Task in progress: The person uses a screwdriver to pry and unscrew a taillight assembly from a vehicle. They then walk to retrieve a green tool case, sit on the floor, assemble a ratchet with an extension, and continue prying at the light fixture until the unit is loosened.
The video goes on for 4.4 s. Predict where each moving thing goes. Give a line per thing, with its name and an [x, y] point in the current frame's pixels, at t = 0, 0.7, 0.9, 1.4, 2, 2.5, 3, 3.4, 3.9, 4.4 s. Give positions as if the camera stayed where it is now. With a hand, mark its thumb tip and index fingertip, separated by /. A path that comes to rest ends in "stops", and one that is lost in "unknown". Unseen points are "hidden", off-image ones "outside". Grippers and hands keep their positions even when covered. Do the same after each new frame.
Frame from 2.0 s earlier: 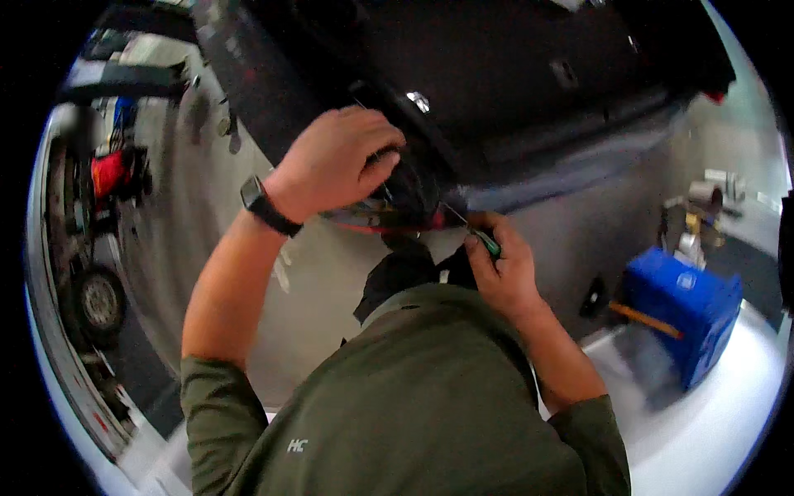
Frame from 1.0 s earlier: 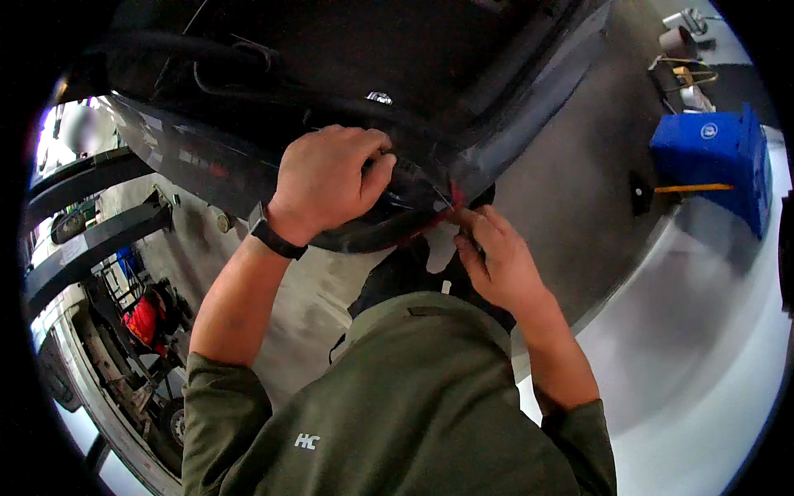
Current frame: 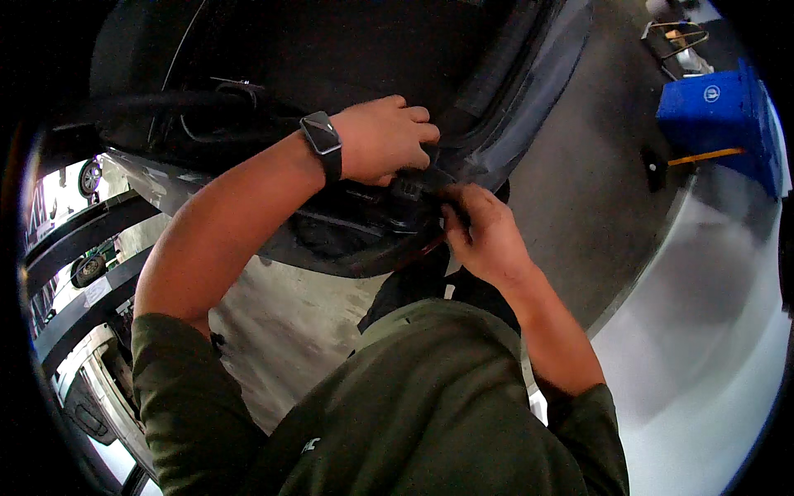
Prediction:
green-handled screwdriver: [454, 207] [491, 191] [490, 197] [501, 240] [509, 239] [529, 218] [530, 216] [512, 210] [500, 216] [513, 215]
black plastic trim cover: [419, 181] [454, 171] [462, 181] [462, 194] [463, 188] [479, 177] [487, 178] [482, 184] stops
left hand: [388, 172]/[418, 163] [440, 175]/[450, 168] [451, 191]/[452, 173] [438, 187]/[446, 175] [442, 191]/[445, 182] [450, 185]/[457, 174] [456, 179]/[468, 170] [453, 182]/[467, 177] [450, 187]/[465, 180] [452, 188]/[466, 180]
right hand: [449, 214]/[445, 196] [481, 195]/[477, 182] [479, 198]/[481, 186] [493, 245]/[496, 231] [500, 241]/[506, 233] [525, 221]/[523, 210] [526, 224]/[520, 205] [520, 221]/[508, 195] [505, 229]/[494, 206] [518, 224]/[503, 205]

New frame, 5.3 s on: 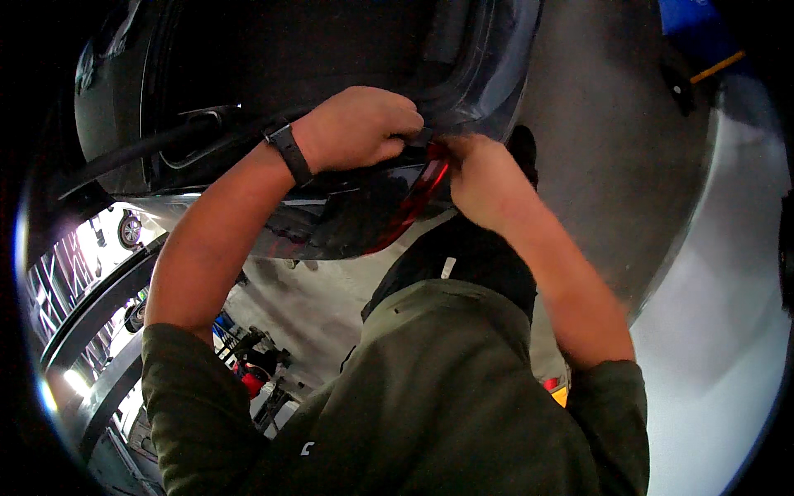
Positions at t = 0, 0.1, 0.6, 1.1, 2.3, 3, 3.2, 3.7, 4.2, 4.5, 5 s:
green-handled screwdriver: [447, 155] [445, 164] [454, 147] [452, 149] [512, 158] [534, 34] [504, 27] [393, 24] [652, 182] [692, 247] outside
black plastic trim cover: [419, 138] [420, 141] [421, 136] [416, 135] [412, 85] [488, 36] [462, 33] [335, 78] stops
left hand: [396, 143]/[405, 132] [397, 144]/[406, 131] [397, 140]/[402, 129] [395, 146]/[404, 133] [383, 71]/[382, 62] [280, 121]/[287, 89] [281, 155]/[279, 132] [275, 161]/[281, 137] [263, 147]/[264, 129] [272, 139]/[266, 122] [349, 93]/[335, 86]
right hand: [440, 168]/[439, 162] [442, 166]/[442, 157] [453, 157]/[444, 148] [456, 153]/[445, 150] [521, 128]/[512, 121] [511, 39]/[518, 37] [479, 38]/[486, 33] [390, 41]/[391, 33] [646, 188]/[647, 192] [679, 258]/[681, 255] [688, 7]/[681, 4]

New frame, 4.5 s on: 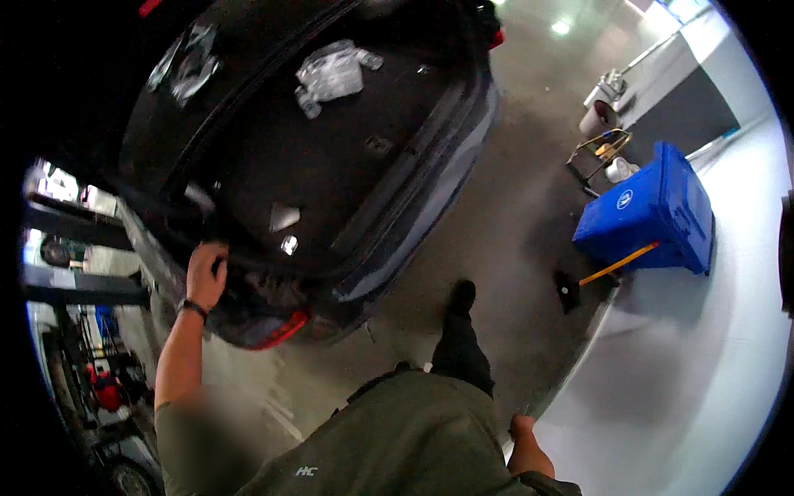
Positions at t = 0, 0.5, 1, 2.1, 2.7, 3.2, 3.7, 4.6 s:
green-handled screwdriver: [524, 414] [566, 213] [569, 128] [500, 30] stops
left hand: [219, 264]/[220, 253] [269, 255]/[264, 245] [467, 106]/[469, 102] [481, 45]/[476, 33] [479, 41]/[480, 29] [472, 41]/[486, 28] [480, 34]/[485, 26] [480, 40]/[483, 26]
right hand: [507, 422]/[512, 420] [565, 222]/[563, 218] [574, 129]/[571, 129] [507, 35]/[502, 31] stops

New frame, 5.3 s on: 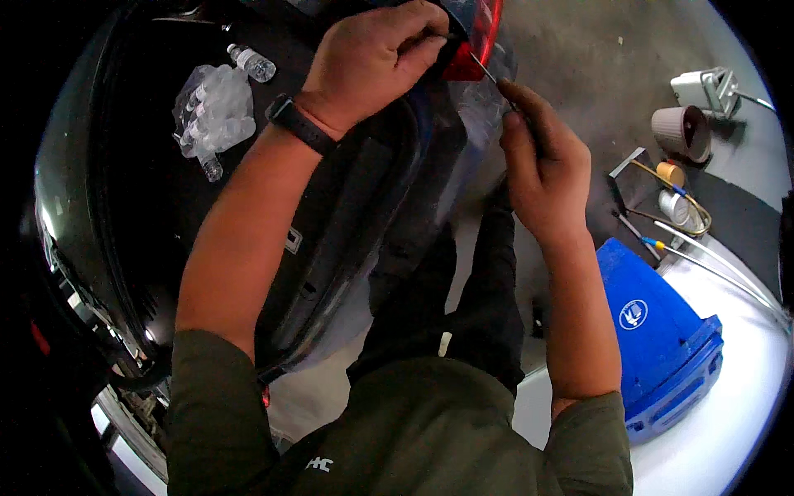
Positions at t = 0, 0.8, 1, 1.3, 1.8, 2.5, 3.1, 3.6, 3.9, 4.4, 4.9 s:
green-handled screwdriver: [499, 86] [479, 73] [481, 75] [479, 83] [474, 74] [481, 70] [481, 57] [456, 33] [449, 36] [459, 19] [446, 13]
black plastic trim cover: [448, 41] [441, 44] [447, 42] [442, 46] [437, 41] [445, 42] [445, 38] [444, 1] [438, 1] [450, 13] [442, 27]
left hand: [438, 41]/[436, 33] [437, 35]/[436, 25] [438, 35]/[437, 24] [439, 35]/[435, 24] [433, 32]/[431, 22] [432, 35]/[432, 25] [438, 37]/[444, 22] [442, 43]/[451, 28] [441, 44]/[447, 30] [443, 45]/[450, 31] [417, 56]/[424, 34]
right hand: [513, 119]/[506, 88] [495, 108]/[492, 78] [494, 112]/[492, 81] [488, 120]/[489, 89] [483, 112]/[486, 83] [495, 110]/[494, 81] [515, 99]/[500, 69] [504, 67]/[488, 51] [504, 80]/[488, 59] [488, 14]/[485, 21] [467, 5]/[464, 22]

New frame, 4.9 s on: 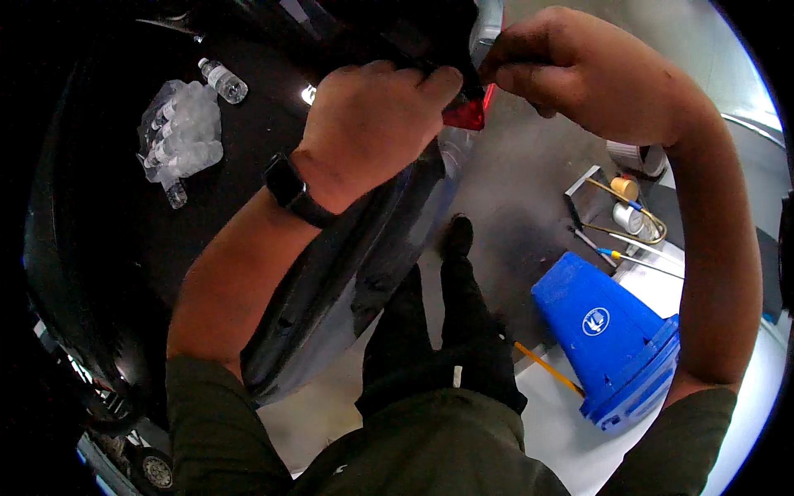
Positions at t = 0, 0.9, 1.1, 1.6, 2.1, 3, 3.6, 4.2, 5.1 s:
green-handled screwdriver: [491, 78] [490, 130] [496, 115] [492, 106] [490, 104] [498, 128] [486, 130] [490, 126] [486, 120]
black plastic trim cover: [463, 77] [453, 95] [456, 90] stops
right hand: [519, 79]/[502, 88] [500, 148]/[500, 136] [509, 127]/[505, 121] [509, 114]/[503, 108] [512, 116]/[504, 107] [504, 138]/[504, 117] [497, 144]/[500, 128] [501, 137]/[505, 124] [498, 118]/[500, 108]

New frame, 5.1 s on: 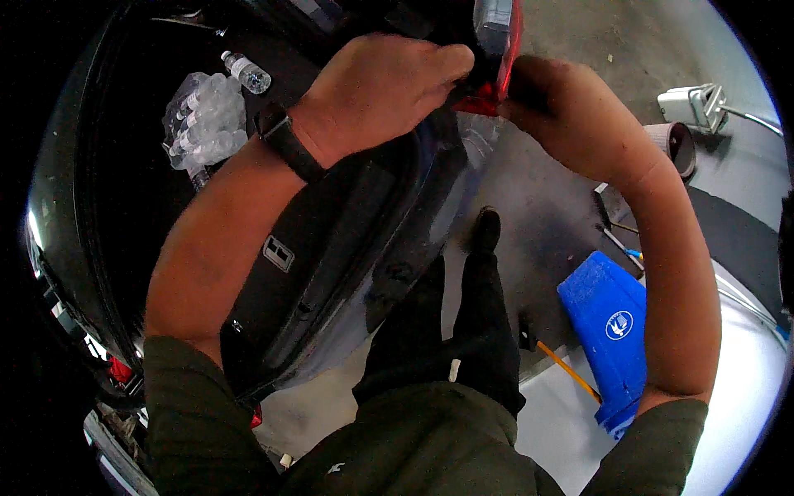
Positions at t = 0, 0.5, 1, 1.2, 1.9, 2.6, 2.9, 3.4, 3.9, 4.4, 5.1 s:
green-handled screwdriver: [499, 105] [490, 122] [493, 123] [493, 119] [491, 120] [488, 136] [477, 138] [481, 139] [481, 134] [475, 120] [479, 146]
black plastic trim cover: [471, 77] [467, 77] [467, 79] [464, 79] [463, 84] [460, 91] [451, 98] stops
left hand: [449, 87]/[449, 72] [448, 84]/[451, 73] [450, 83]/[453, 71] [444, 84]/[454, 68] [429, 91]/[456, 74] [429, 85]/[451, 74] [419, 85]/[436, 73] [416, 87]/[442, 75] [415, 87]/[440, 79] [417, 86]/[441, 78] [423, 86]/[442, 78]
right hand: [511, 103]/[513, 94] [491, 133]/[511, 129] [493, 135]/[510, 132] [498, 126]/[512, 124] [497, 126]/[503, 115] [483, 146]/[502, 147] [473, 147]/[488, 154] [476, 148]/[493, 155] [477, 142]/[491, 147] [487, 130]/[495, 125] [475, 155]/[491, 159]

